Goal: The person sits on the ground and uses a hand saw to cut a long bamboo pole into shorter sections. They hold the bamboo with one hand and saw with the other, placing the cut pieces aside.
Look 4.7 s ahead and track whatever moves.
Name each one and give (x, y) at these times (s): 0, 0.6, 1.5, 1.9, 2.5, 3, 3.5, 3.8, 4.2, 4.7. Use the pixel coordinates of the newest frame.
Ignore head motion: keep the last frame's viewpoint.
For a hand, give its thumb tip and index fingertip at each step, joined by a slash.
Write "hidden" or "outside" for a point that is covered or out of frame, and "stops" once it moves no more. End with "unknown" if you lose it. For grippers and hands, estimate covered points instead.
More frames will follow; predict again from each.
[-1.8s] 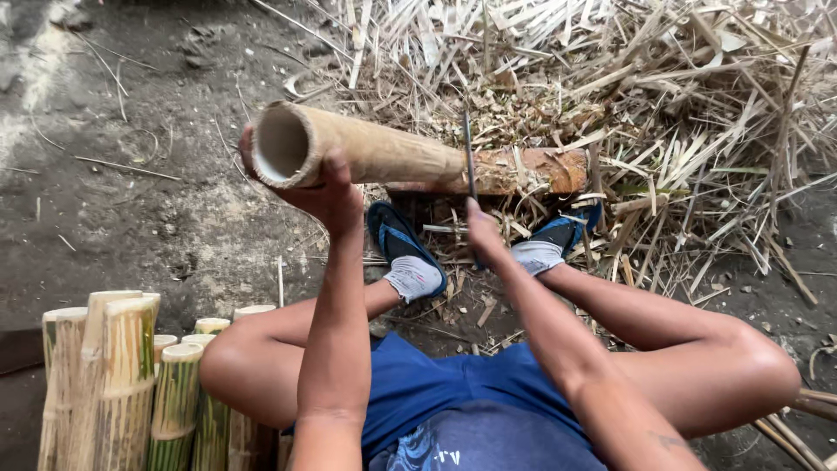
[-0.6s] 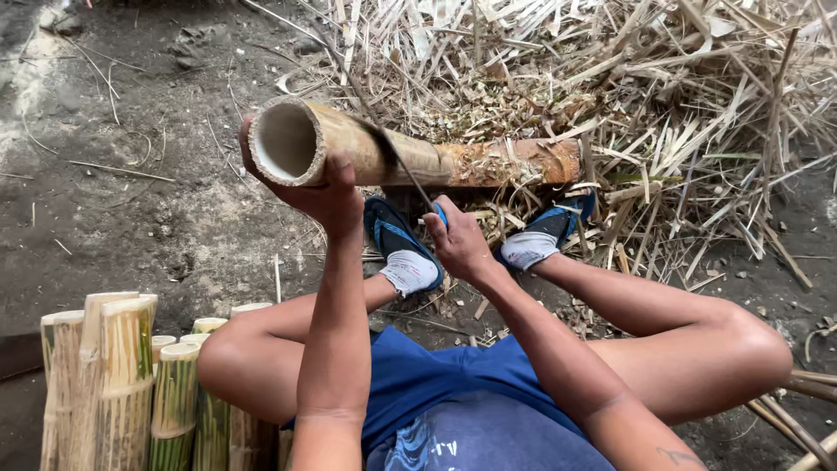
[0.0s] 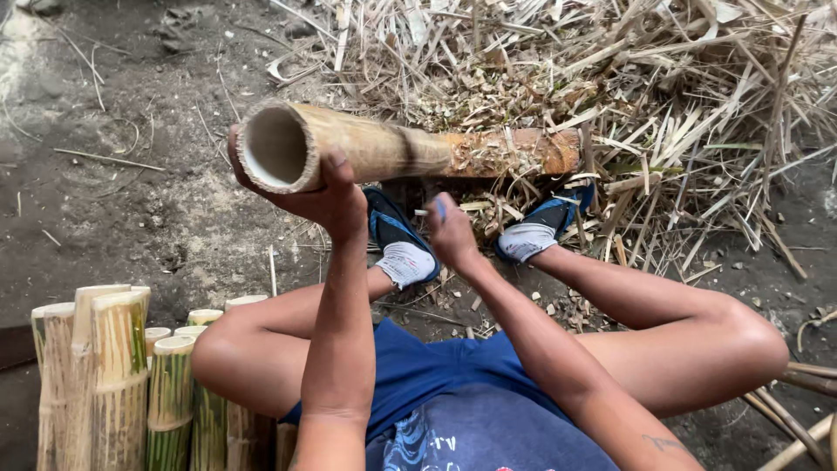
pale shaved bamboo tube: (347, 149) (355, 154) (364, 154) (349, 139) (349, 160) (366, 151) (363, 135) (368, 149) (379, 156) (384, 160)
machete with blue handle: (418, 167) (457, 165) (435, 137) (439, 152) (463, 181) (443, 148) (445, 151) (475, 194) (425, 167) (442, 165)
left hand: (333, 155)/(237, 149) (323, 150)/(232, 141) (338, 170)/(261, 121) (323, 156)/(250, 121) (309, 160)/(232, 131) (340, 144)/(250, 114) (358, 137)/(261, 115) (335, 141)/(248, 107) (367, 160)/(295, 122) (365, 182)/(303, 134)
right hand: (439, 205)/(439, 216) (467, 207)/(468, 225) (458, 206)/(459, 229) (453, 197)/(456, 211) (465, 216)/(474, 226) (446, 197)/(451, 214) (457, 203)/(461, 215) (475, 224)/(477, 241) (452, 224)/(455, 233) (467, 222)/(467, 229)

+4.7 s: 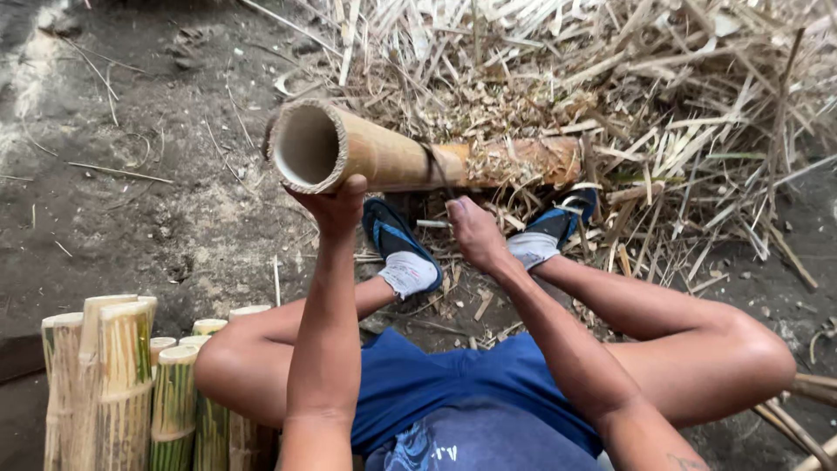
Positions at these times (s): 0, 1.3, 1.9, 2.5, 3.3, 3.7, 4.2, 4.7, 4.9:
pale shaved bamboo tube: (369, 156) (285, 123) (258, 114) (258, 123) (251, 114) (271, 120) stops
machete with blue handle: (432, 157) (513, 150) (421, 117) (410, 137) (424, 149) (418, 104) (420, 113) (432, 109) (432, 112)
left hand: (349, 180)/(284, 131) (349, 148)/(288, 126) (355, 143)/(289, 133) (358, 156)/(306, 139) (340, 145)/(273, 135) (337, 137)/(271, 133) (348, 135)/(274, 129) (356, 147)/(295, 130) (354, 150)/(297, 133)
right hand: (458, 215)/(460, 221) (492, 206)/(502, 209) (441, 182)/(449, 170) (443, 187)/(451, 183) (448, 203)/(458, 197) (443, 172)/(451, 161) (447, 172)/(455, 167) (456, 176)/(466, 169) (452, 177)/(463, 170)

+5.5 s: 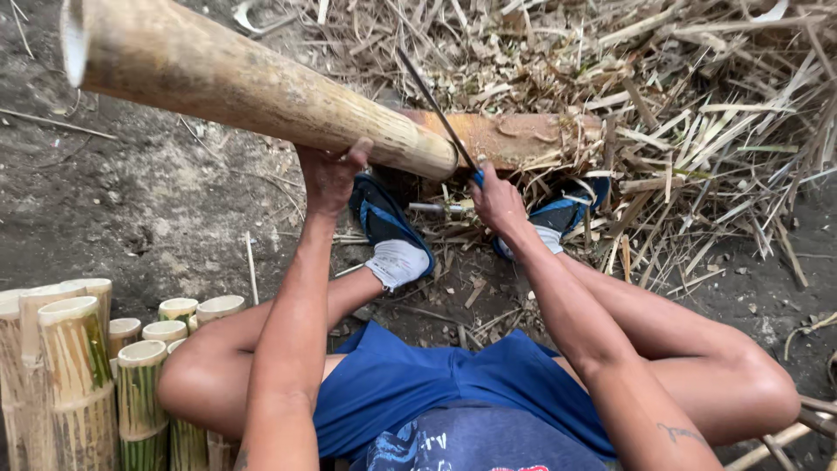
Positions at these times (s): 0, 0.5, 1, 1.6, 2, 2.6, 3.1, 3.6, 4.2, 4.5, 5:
pale shaved bamboo tube: (275, 94) (267, 77) (261, 73) (246, 77) (248, 79) (253, 91) (251, 90) (241, 90) (237, 113) (247, 112) (248, 107)
machete with blue handle: (441, 118) (459, 119) (439, 109) (430, 91) (428, 99) (436, 109) (435, 122) (459, 83) (441, 75) (431, 115) (431, 120)
left hand: (370, 148)/(314, 108) (361, 127)/(286, 93) (363, 120)/(285, 93) (351, 122)/(273, 95) (351, 122)/(273, 95) (348, 133)/(286, 95) (350, 141)/(307, 98) (340, 126)/(255, 105) (338, 135)/(249, 123) (342, 140)/(263, 117) (345, 143)/(284, 113)
right hand: (475, 182)/(487, 173) (474, 192)/(485, 184) (460, 175)/(470, 171) (454, 164)/(460, 164) (454, 173)/(467, 161) (459, 168)/(470, 160) (465, 183)/(474, 179) (471, 175)/(483, 167) (462, 169)/(472, 161) (454, 174)/(465, 166) (457, 178)/(468, 173)

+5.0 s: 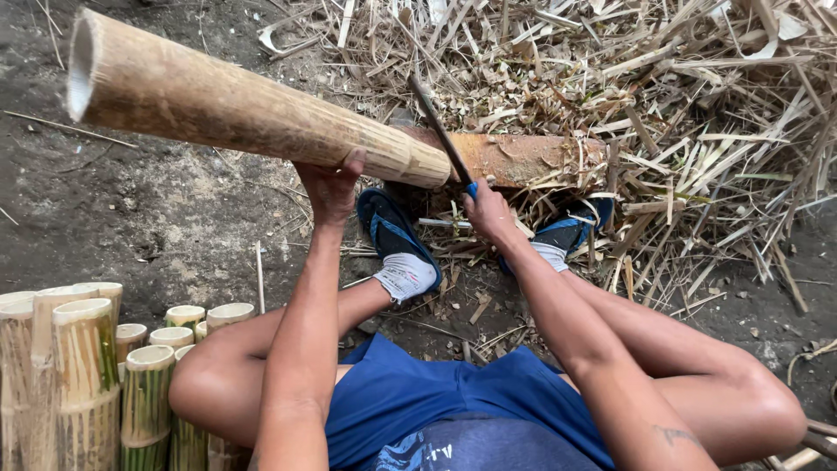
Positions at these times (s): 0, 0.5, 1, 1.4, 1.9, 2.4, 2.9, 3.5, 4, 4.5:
pale shaved bamboo tube: (268, 118) (273, 101) (276, 114) (280, 111) (285, 108) (273, 110) (268, 106) (271, 104) (272, 111) (275, 112)
machete with blue handle: (442, 135) (456, 140) (461, 99) (467, 87) (457, 89) (459, 137) (443, 106) (445, 124) (437, 130) (462, 98)
left hand: (359, 155)/(301, 124) (364, 139)/(281, 107) (370, 144)/(301, 118) (372, 152)/(317, 116) (376, 156)/(340, 116) (363, 152)/(284, 121) (368, 143)/(297, 113) (363, 148)/(308, 115) (363, 158)/(324, 116) (366, 156)/(310, 125)
right hand: (465, 192)/(476, 188) (469, 206)/(479, 202) (475, 181)/(486, 175) (476, 178)/(487, 172) (474, 173)/(482, 169) (473, 202)/(485, 198) (469, 177)/(477, 174) (467, 179)/(474, 179) (469, 189)/(477, 181) (480, 181)/(488, 177)

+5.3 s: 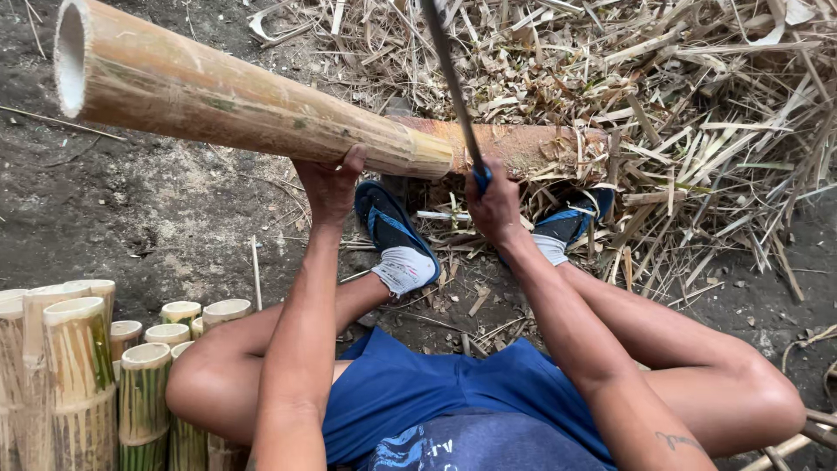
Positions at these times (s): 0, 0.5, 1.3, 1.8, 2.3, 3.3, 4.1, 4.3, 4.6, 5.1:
pale shaved bamboo tube: (268, 111) (271, 111) (282, 108) (285, 108) (286, 113) (290, 98) (294, 100) (294, 109) stops
machete with blue handle: (455, 92) (454, 92) (496, 90) (483, 89) (466, 90) (514, 86) (455, 99) (470, 87) (473, 119) (494, 92)
left hand: (362, 151)/(314, 125) (366, 156)/(321, 120) (367, 141)/(291, 113) (370, 150)/(315, 117) (372, 157)/(333, 118) (392, 132)/(292, 119) (395, 145)/(319, 111) (387, 145)/(318, 115) (384, 148)/(303, 121) (380, 148)/(309, 120)
right hand: (471, 171)/(478, 167) (468, 172)/(477, 166) (490, 170)/(498, 163) (490, 168)/(499, 164) (486, 175)/(497, 171) (495, 169)/(507, 160) (473, 169)/(483, 169) (478, 165)/(486, 161) (479, 183)/(491, 182) (488, 174)/(501, 164)

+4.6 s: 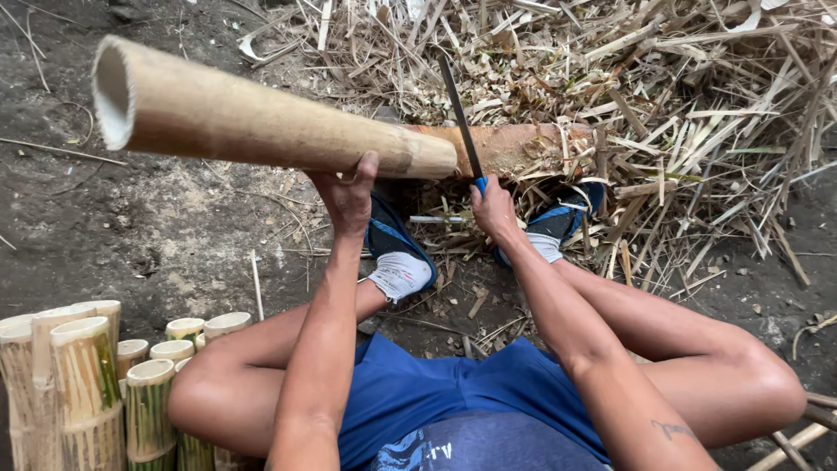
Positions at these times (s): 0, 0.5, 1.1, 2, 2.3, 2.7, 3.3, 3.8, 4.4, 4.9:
pale shaved bamboo tube: (281, 130) (278, 128) (284, 125) (283, 159) (328, 213) (355, 230) (402, 73) (325, 94) (285, 101) (263, 116)
machete with blue handle: (462, 123) (478, 96) (470, 93) (459, 135) (461, 154) (464, 157) (452, 165) (468, 165) (460, 100) (432, 122)
left hand: (372, 158)/(291, 135) (368, 158)/(297, 133) (371, 160)/(333, 130) (343, 182)/(316, 151) (310, 214)/(318, 217) (405, 206)/(371, 162) (416, 133)/(359, 53) (383, 134)/(286, 87) (359, 127)/(278, 115) (346, 135)/(256, 127)
right hand: (471, 186)/(483, 184) (478, 177)/(490, 167) (475, 173)/(485, 166) (474, 197)/(487, 195) (473, 212)/(484, 212) (474, 220)/(486, 217) (467, 221)/(480, 222) (475, 219)/(487, 216) (470, 191)/(481, 181) (458, 194)/(468, 188)

